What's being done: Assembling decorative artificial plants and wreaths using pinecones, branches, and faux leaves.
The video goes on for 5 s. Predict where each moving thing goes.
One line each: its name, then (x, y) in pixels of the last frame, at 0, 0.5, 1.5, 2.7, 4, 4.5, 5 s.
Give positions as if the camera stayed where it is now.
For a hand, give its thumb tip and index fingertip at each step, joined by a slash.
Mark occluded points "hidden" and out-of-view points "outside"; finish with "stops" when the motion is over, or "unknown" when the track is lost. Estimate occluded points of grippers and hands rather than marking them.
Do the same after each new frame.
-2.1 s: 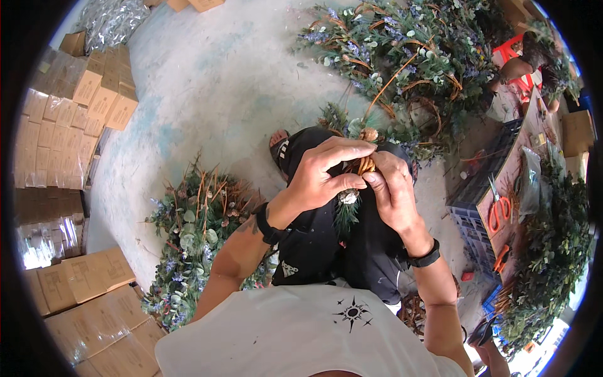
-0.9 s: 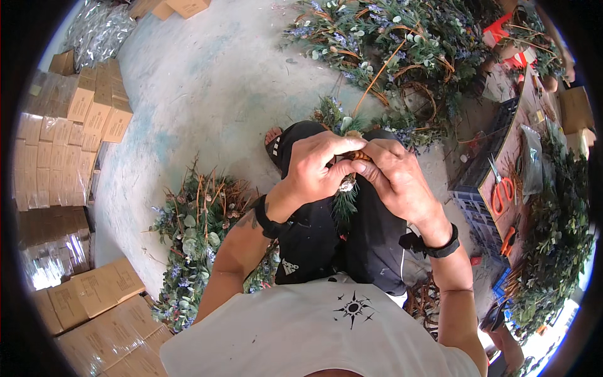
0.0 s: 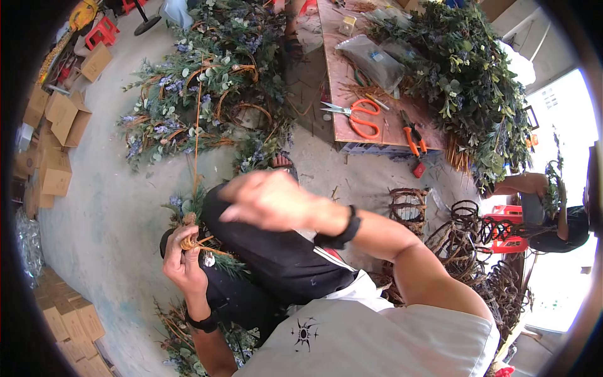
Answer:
vine wreath with pinecones and greenery: (196, 243) (196, 247) (195, 249) (199, 246) (209, 240) (213, 236) (216, 232)
thin brown wire tie: hidden hidden (426, 107) (234, 212) hidden hidden hidden
left hand: (195, 243)/(190, 231) (194, 249)/(189, 235) (195, 250)/(188, 235) (206, 250)/(197, 234) (208, 242)/(192, 236) stops
right hand: (238, 217)/(238, 199) (424, 114)/(420, 103) (443, 111)/(445, 101) (272, 204)/(258, 200) (229, 231)/(221, 225) (232, 227)/(222, 216) (240, 226)/(230, 220)

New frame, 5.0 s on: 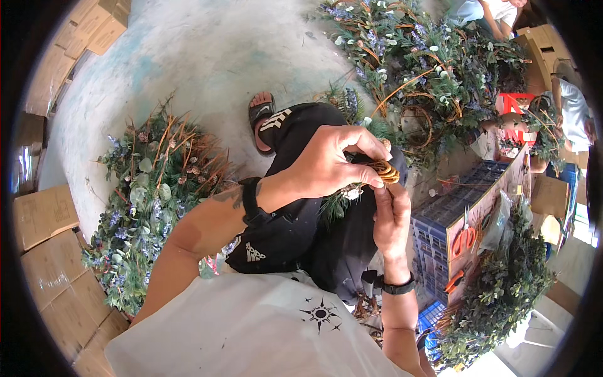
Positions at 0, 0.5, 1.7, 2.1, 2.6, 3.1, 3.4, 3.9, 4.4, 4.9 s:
vine wreath with pinecones and greenery: (371, 172) (380, 164) (367, 168) (373, 172) (375, 175) (356, 170) (374, 174) (376, 176) (373, 173) (374, 168)
thin brown wire tie: hidden hidden (373, 149) (386, 166) (387, 185) (385, 170) (383, 159) (382, 188) (374, 186) (365, 184)
left hand: (377, 180)/(378, 162) (382, 171)/(386, 153) (372, 177)/(369, 166) (380, 186)/(374, 167) (386, 184)/(375, 171) (389, 188)/(385, 171) (386, 189)/(378, 173) (382, 185)/(389, 165) (364, 182)/(388, 167) (361, 175)/(364, 176)
right hand: (378, 191)/(379, 179) (383, 175)/(382, 167) (392, 148)/(388, 144) (397, 180)/(389, 151) (384, 198)/(392, 199) (385, 195)/(390, 194) (394, 162)/(396, 158) (386, 197)/(386, 181) (365, 200)/(370, 201) (368, 200)/(366, 191)

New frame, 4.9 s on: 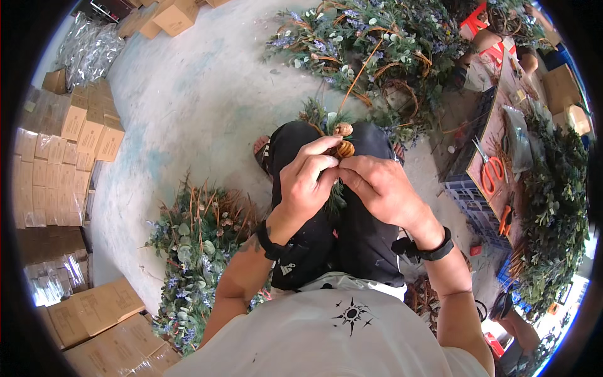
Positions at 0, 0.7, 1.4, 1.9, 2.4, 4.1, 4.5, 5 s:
vine wreath with pinecones and greenery: (340, 149) (333, 157) (345, 123) (314, 144) (333, 143) (335, 151) stops
orange-handled pliers: (505, 220) (505, 220) (505, 220) (505, 220) (507, 213) (303, 178) stops
left hand: (335, 161)/(331, 159) (327, 166)/(322, 162) (483, 192)/(477, 180) (492, 239)/(494, 223) (500, 223)/(497, 216) (305, 195)/(291, 185) (305, 193)/(292, 185) (300, 196)/(284, 187)
right hand: (346, 177)/(344, 170) (340, 162)/(327, 133) (341, 205)/(333, 186) (304, 160)/(300, 136) (328, 157)/(326, 134) (344, 157)/(341, 132) (344, 159)/(341, 134) (336, 170)/(335, 138)

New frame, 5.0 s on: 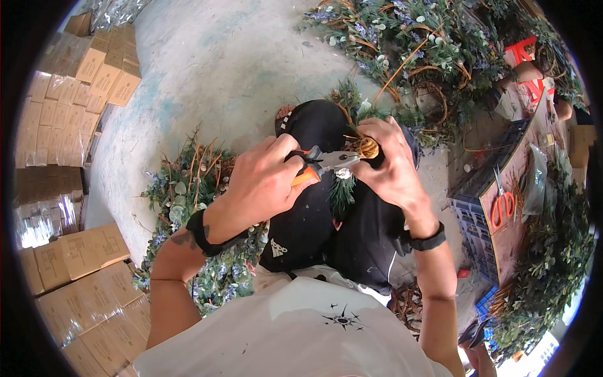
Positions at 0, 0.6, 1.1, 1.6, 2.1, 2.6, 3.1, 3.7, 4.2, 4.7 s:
vine wreath with pinecones and greenery: (356, 148) (363, 155) (366, 152) (360, 153) (356, 153) (368, 150) stops
orange-handled pliers: (312, 165) (318, 162) (300, 151) (300, 147) (295, 146) (307, 149) (343, 142) (353, 133) (324, 111) (364, 108)
thin brown wire tie: (359, 157) (370, 166) (359, 161) (358, 160) (353, 160) (357, 158) (362, 156) hidden hidden hidden
left hand: (308, 181)/(293, 169) (304, 185)/(292, 171) (276, 167)/(269, 158) (276, 162)/(268, 153) (272, 158)/(266, 150) (305, 152)/(296, 146) (353, 162)/(364, 141) (356, 151)/(357, 146) (340, 132)/(344, 123) (369, 138)/(368, 133)
right hand: (352, 162)/(359, 129) (345, 159)/(357, 151) (351, 156)/(361, 148) (349, 166)/(369, 140) (354, 171)/(369, 138) (363, 165)/(380, 143) (364, 164)/(382, 145) (363, 163)/(376, 147) stops

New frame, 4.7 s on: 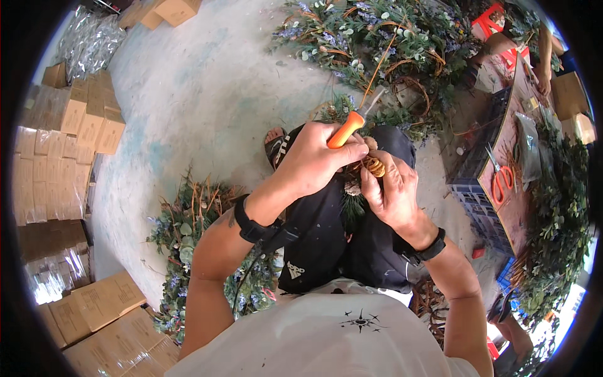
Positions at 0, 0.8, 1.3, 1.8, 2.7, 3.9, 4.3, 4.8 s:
orange-handled pliers: (351, 124) (318, 152) (323, 152) (309, 168) (307, 164) (299, 158) (310, 161) (320, 160)
thin brown wire tie: hidden hidden hidden (362, 162) (356, 167) stops
left hand: (361, 152)/(359, 146) (298, 142)/(306, 125) (303, 127)/(302, 125) (294, 197)/(281, 196) (281, 145)/(285, 138) (292, 181)/(281, 170) (288, 149)/(287, 133) (297, 152)/(291, 146)

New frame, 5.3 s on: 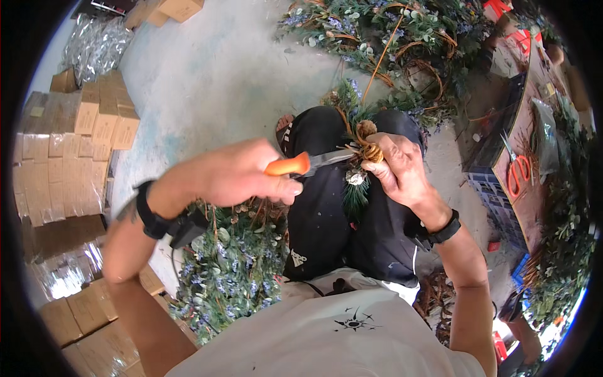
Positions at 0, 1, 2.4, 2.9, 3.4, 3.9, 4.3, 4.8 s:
orange-handled pliers: (303, 164) (321, 120) (315, 152) (314, 154) (310, 153) (314, 162) (309, 156) (324, 168)
left hand: (297, 188)/(283, 189) (321, 147)/(318, 144) (288, 138)/(285, 128) (289, 165)/(271, 161) (294, 164)/(290, 151) (291, 166)/(289, 155) (302, 186)/(288, 191) (336, 194)/(331, 191)

